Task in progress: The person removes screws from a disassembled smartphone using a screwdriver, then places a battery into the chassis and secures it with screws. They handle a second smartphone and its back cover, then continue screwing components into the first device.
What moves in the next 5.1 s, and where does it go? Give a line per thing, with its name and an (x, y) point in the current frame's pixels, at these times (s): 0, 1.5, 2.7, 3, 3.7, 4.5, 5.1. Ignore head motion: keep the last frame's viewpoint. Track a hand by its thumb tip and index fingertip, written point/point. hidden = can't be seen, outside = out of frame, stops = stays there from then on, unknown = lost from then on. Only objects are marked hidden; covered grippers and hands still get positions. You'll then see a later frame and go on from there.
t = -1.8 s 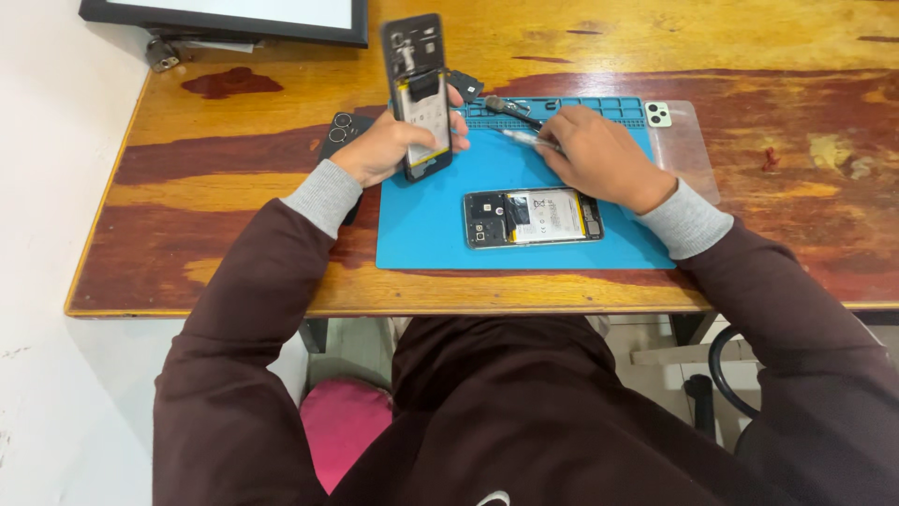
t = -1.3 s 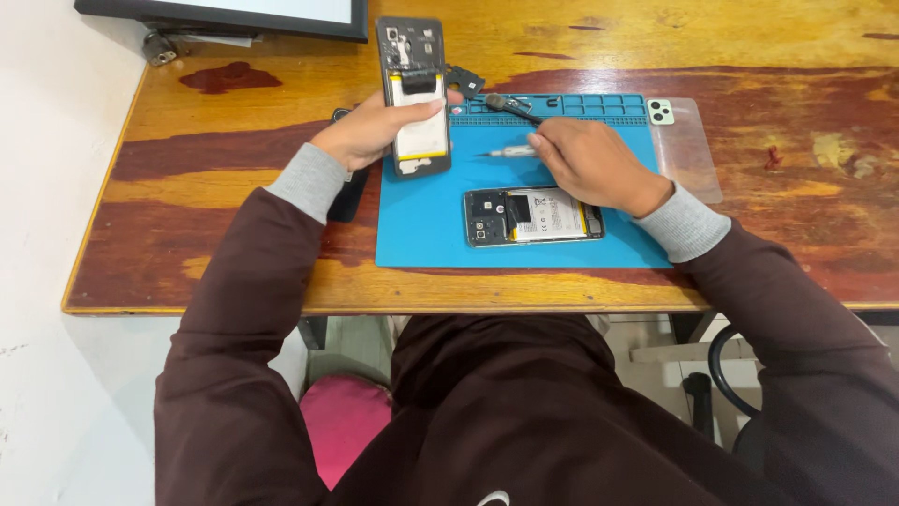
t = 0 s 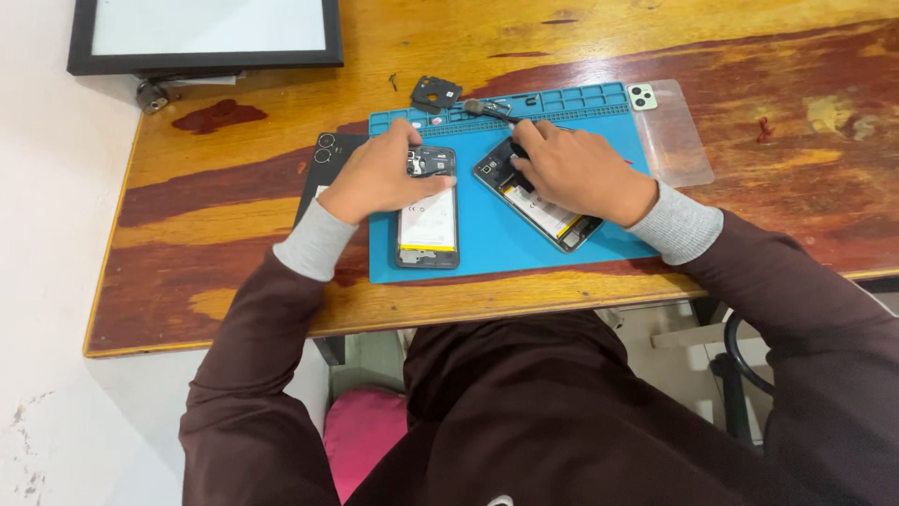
opened smartphone with exposed battery and black board cover: (539, 195) (518, 199) (502, 202) stops
gray precision screwdriver: hidden (520, 138) (548, 117) (555, 124) (545, 104) (538, 110) (533, 114)
left hand: (447, 185)/(414, 145) (465, 307)/(490, 163) (482, 278)/(472, 145) (490, 270)/(469, 152) (497, 263)/(473, 152) stops
right hand: (516, 165)/(523, 135) (525, 152)/(517, 124) (536, 121)/(536, 106) (542, 130)/(544, 123) (533, 98)/(543, 89) (535, 105)/(544, 94) (509, 105)/(520, 71)

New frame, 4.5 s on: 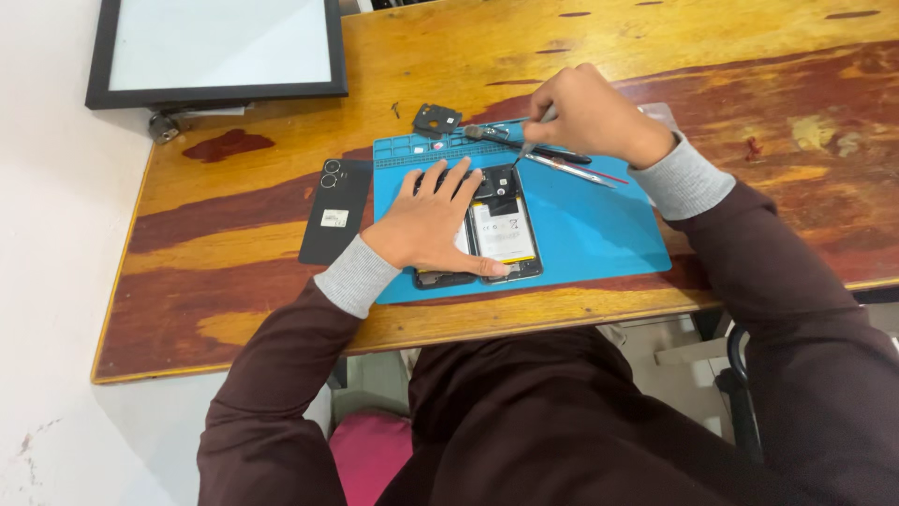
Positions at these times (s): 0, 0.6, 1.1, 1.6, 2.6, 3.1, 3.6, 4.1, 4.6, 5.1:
gray precision screwdriver: (535, 134) (530, 138) (533, 136) (532, 140) (515, 132) stops
left hand: (497, 280)/(472, 174) (499, 277)/(473, 173) (500, 277)/(473, 174) (497, 264)/(471, 174) (498, 242)/(478, 173) stops
right hand: (531, 128)/(540, 118) (507, 129)/(516, 97) (519, 148)/(513, 109) (519, 140)/(509, 103) (509, 126)/(515, 95) (510, 129)/(514, 94) (517, 138)/(520, 100) (513, 131)/(514, 93) (518, 137)/(513, 97) (512, 138)/(511, 91)

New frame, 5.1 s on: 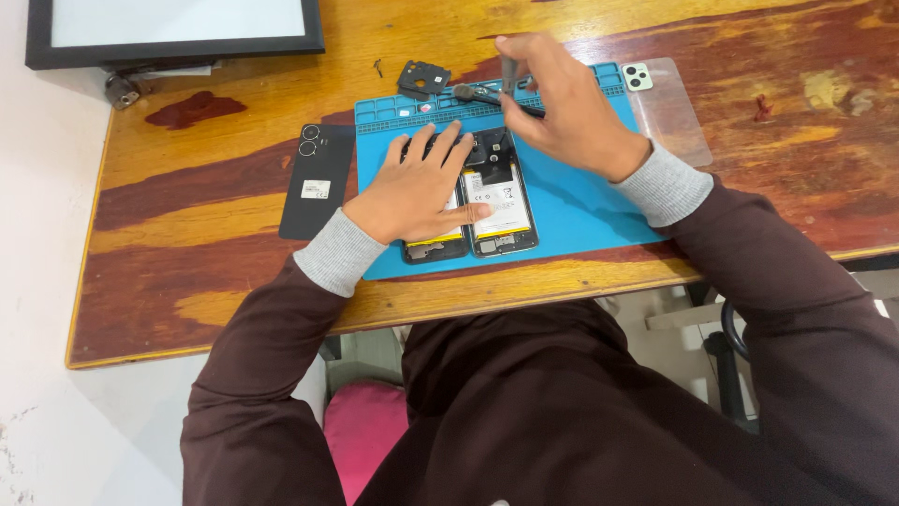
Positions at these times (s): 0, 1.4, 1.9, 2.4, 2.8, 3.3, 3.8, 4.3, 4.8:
right hand: (505, 99)/(504, 46) (492, 99)/(506, 57) (503, 90)/(522, 53) (502, 96)/(515, 61) (490, 98)/(511, 72) (487, 96)/(497, 81) (493, 98)/(497, 69) (505, 93)/(510, 43) (505, 89)/(498, 24)

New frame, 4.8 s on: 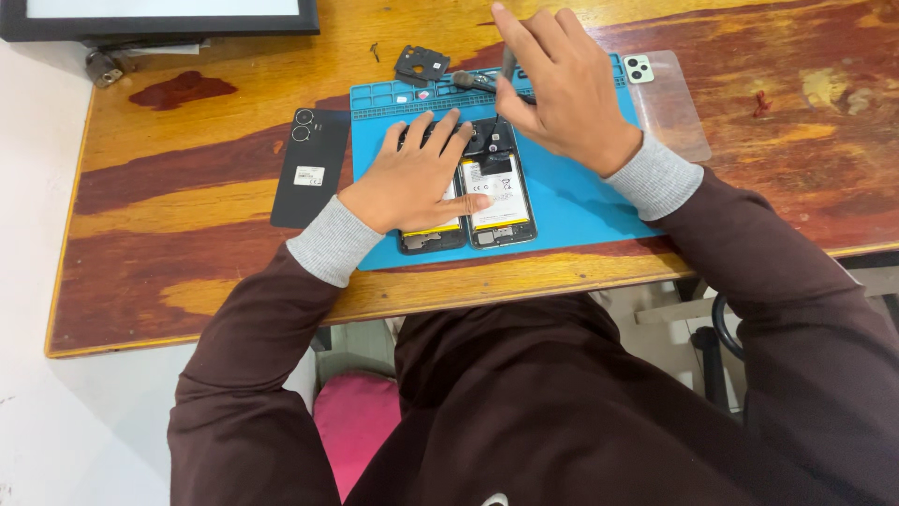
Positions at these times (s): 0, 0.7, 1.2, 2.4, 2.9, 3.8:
gray precision screwdriver: (504, 84) (505, 88) (506, 85) (519, 93) (520, 95) (523, 101)
right hand: (504, 77)/(499, 10) (509, 81)/(495, 23) (500, 73)/(492, 3) (506, 83)/(500, 45) (502, 89)/(510, 56) (498, 94)/(519, 81)

